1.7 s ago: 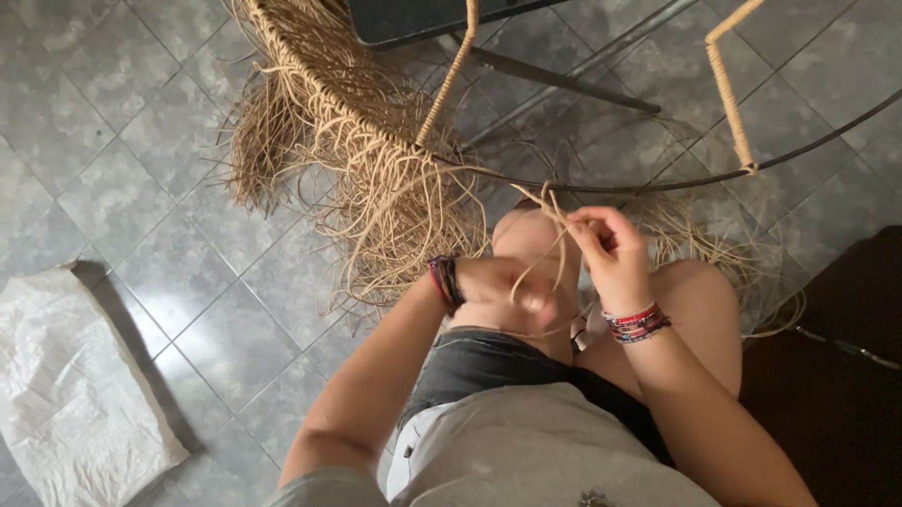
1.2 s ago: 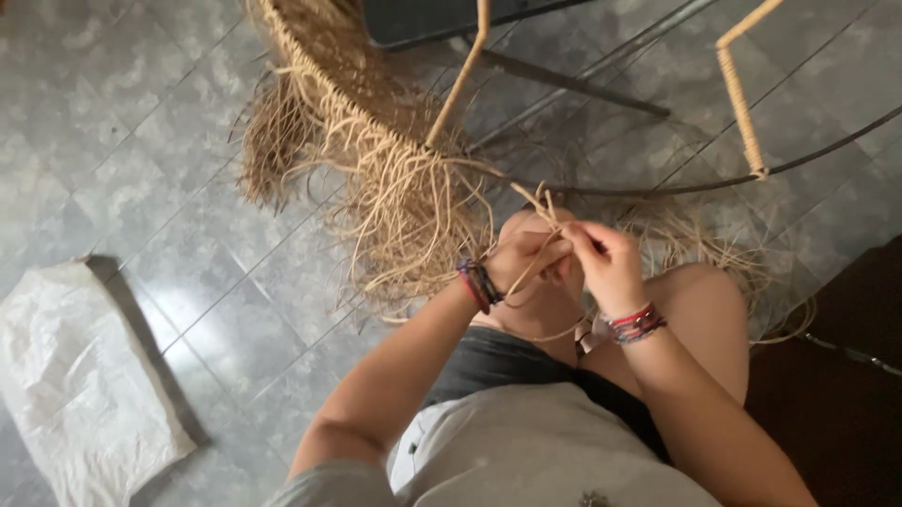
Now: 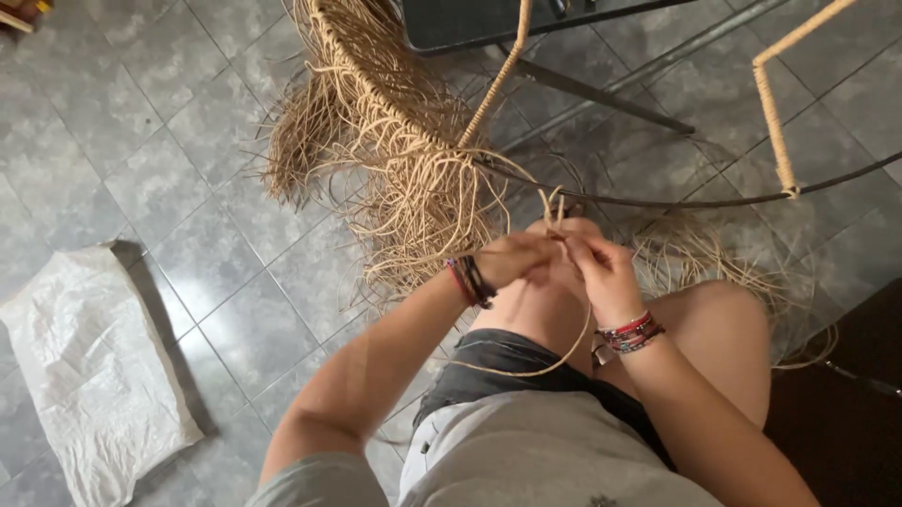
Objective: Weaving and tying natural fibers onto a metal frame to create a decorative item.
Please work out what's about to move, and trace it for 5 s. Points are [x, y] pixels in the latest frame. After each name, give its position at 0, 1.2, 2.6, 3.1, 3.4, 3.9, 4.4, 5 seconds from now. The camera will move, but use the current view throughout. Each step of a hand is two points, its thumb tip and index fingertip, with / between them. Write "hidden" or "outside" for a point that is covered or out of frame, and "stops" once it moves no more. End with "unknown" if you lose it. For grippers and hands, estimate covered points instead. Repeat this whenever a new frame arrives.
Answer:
tan fiber strand: [555, 232] [525, 220] [529, 217] [513, 213] [497, 217] [458, 215] hidden hidden
left hand: [559, 274]/[553, 281] [507, 226]/[506, 211] [477, 60]/[486, 99] [466, 230]/[476, 272] [437, 222]/[452, 246] [419, 275]/[430, 279] [586, 271]/[571, 316] [837, 299]/[831, 296]
right hand: [569, 238]/[562, 247] [528, 236]/[512, 239] [540, 251]/[527, 266] [512, 267]/[514, 272] [517, 184]/[517, 179] [468, 155]/[466, 150] [687, 260]/[677, 238] [802, 335]/[806, 326]

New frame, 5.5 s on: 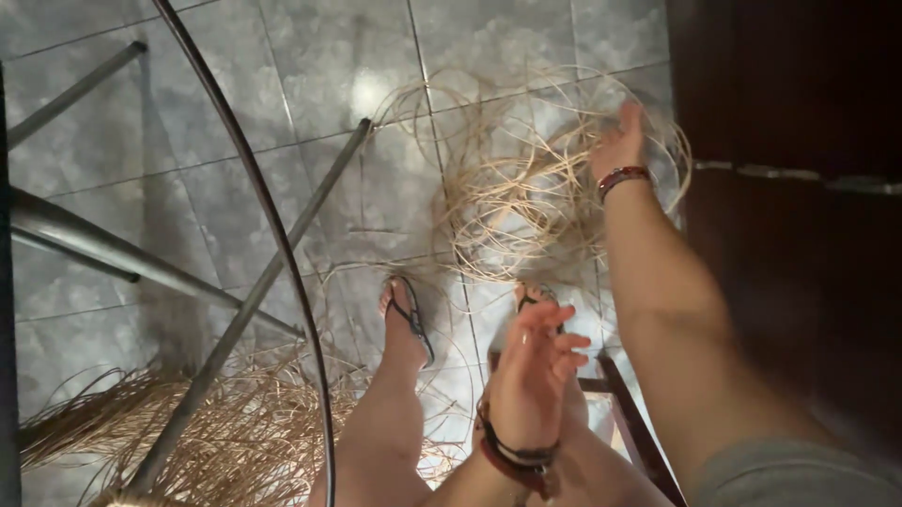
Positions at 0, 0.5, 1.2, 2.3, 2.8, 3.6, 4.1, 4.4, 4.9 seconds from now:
tan fiber strand: hidden [630, 199] outside outside outside outside outside outside outside
left hand: [532, 332]/[552, 310] [552, 327]/[569, 305] [679, 429]/[719, 414] outside [792, 436]/[821, 422] [712, 435]/[739, 429] outside outside outside
right hand: [636, 105]/[617, 103] [628, 185]/[634, 177] outside outside outside outside outside outside outside

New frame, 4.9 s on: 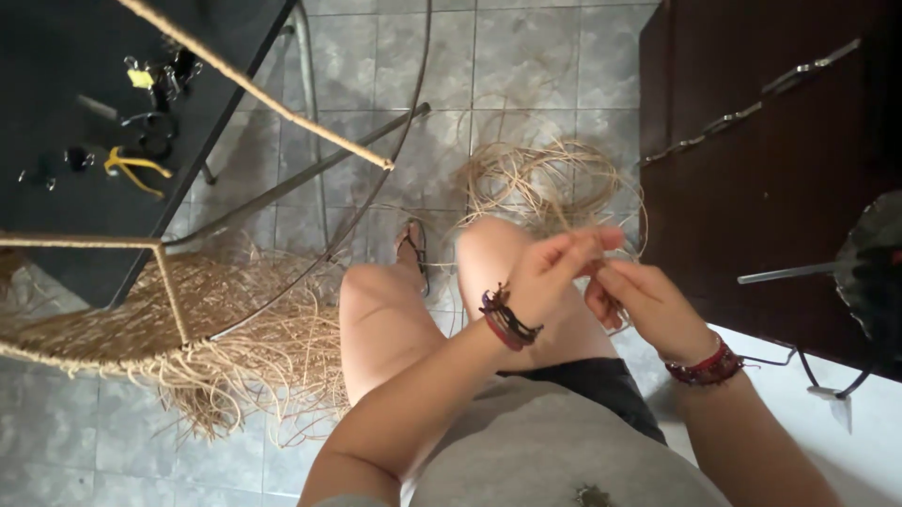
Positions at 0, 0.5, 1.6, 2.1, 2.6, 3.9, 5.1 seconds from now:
tan fiber strand: [606, 261] [511, 303] [453, 290] [382, 324] [406, 316] [350, 319] [346, 289]
left hand: [591, 236]/[604, 248] [511, 291]/[527, 303] [345, 351]/[326, 346] [305, 396]/[309, 381] [395, 363]/[376, 339] [268, 373]/[271, 367] [382, 313]/[385, 311]
right hand: [601, 271]/[591, 300] [517, 311]/[532, 348] [487, 287]/[482, 287] [479, 269]/[480, 271] [462, 301]/[462, 300] [454, 275]/[456, 283] [346, 308]/[332, 300]

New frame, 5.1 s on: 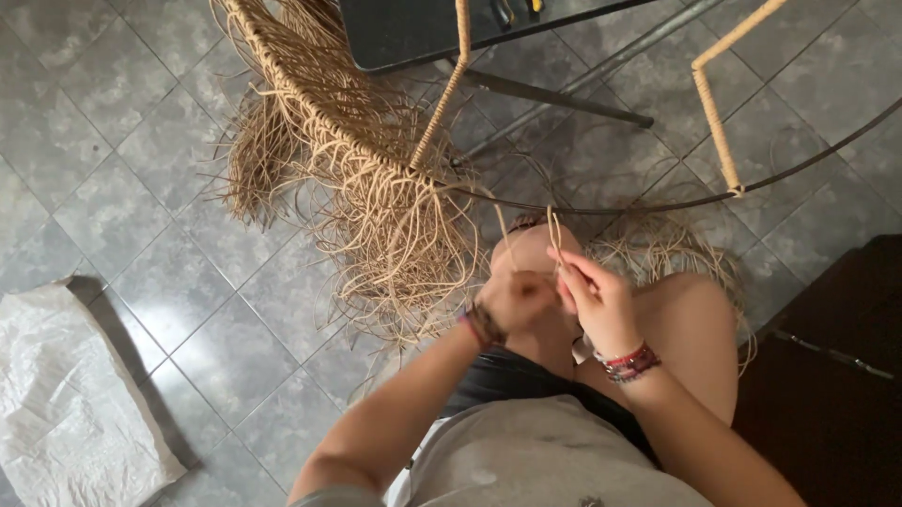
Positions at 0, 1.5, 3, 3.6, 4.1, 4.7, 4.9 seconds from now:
tan fiber strand: [557, 246] [556, 244] [527, 259] [524, 260] [499, 256] [496, 243] [492, 257]
left hand: [555, 288]/[552, 287] [558, 263]/[564, 256] [536, 360]/[520, 373] [507, 309]/[510, 299] [491, 303]/[482, 306] [502, 255]/[498, 231] [497, 211]/[493, 211]
right hand: [562, 269]/[555, 250] [574, 246]/[571, 248] [548, 253]/[546, 262] [535, 253]/[531, 256] [516, 246]/[505, 242] [510, 250]/[493, 247] [517, 245]/[505, 244]

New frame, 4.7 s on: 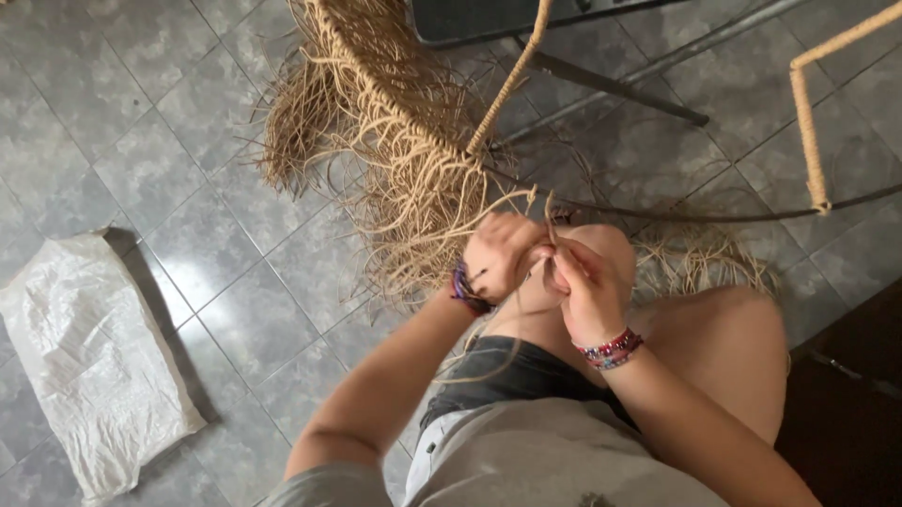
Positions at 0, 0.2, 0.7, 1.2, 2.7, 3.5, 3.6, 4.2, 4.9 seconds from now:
tan fiber strand: [547, 239] [542, 255] [561, 212] [546, 238] [503, 232] [502, 203] [503, 204] [493, 203] [471, 197]
left hand: [553, 254]/[550, 228] [554, 207]/[548, 206] [552, 101]/[545, 110] [520, 205]/[536, 193] [500, 269]/[522, 268] [454, 56]/[486, 104] [458, 52]/[488, 100] [444, 217]/[461, 263] [451, 225]/[470, 220]
right hand: [560, 249]/[542, 244] [570, 245]/[557, 242] [559, 265]/[543, 277] [549, 270]/[531, 286] [528, 220]/[532, 219] [515, 213]/[515, 257] [514, 217]/[514, 257] [517, 226]/[522, 219] [499, 181]/[527, 189]

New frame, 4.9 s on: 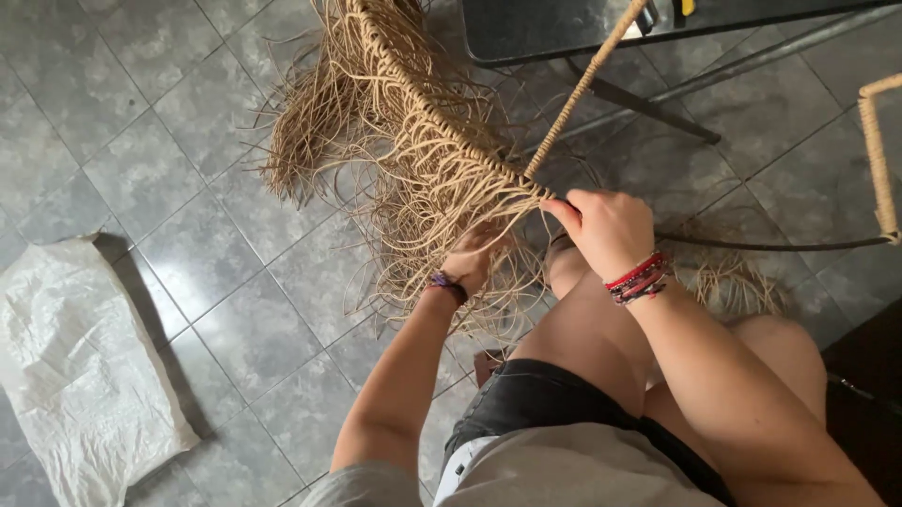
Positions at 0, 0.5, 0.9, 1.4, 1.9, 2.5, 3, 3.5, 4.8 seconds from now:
tan fiber strand: [510, 221] [527, 238] hidden hidden hidden hidden hidden hidden hidden
tan fiber strand: hidden hidden hidden hidden hidden [890, 390] outside outside [896, 497]
left hand: [483, 248]/[503, 243] [544, 287]/[544, 280] [758, 339]/[758, 340] [885, 333]/[881, 331] [859, 317]/[851, 320] outside [871, 469]/[893, 465] outside outside
right hand: [548, 208]/[575, 217] [548, 210]/[548, 191] [773, 333]/[768, 303] [818, 376]/[830, 370] [755, 356]/[741, 370] [897, 404]/[880, 432] outside outside outside

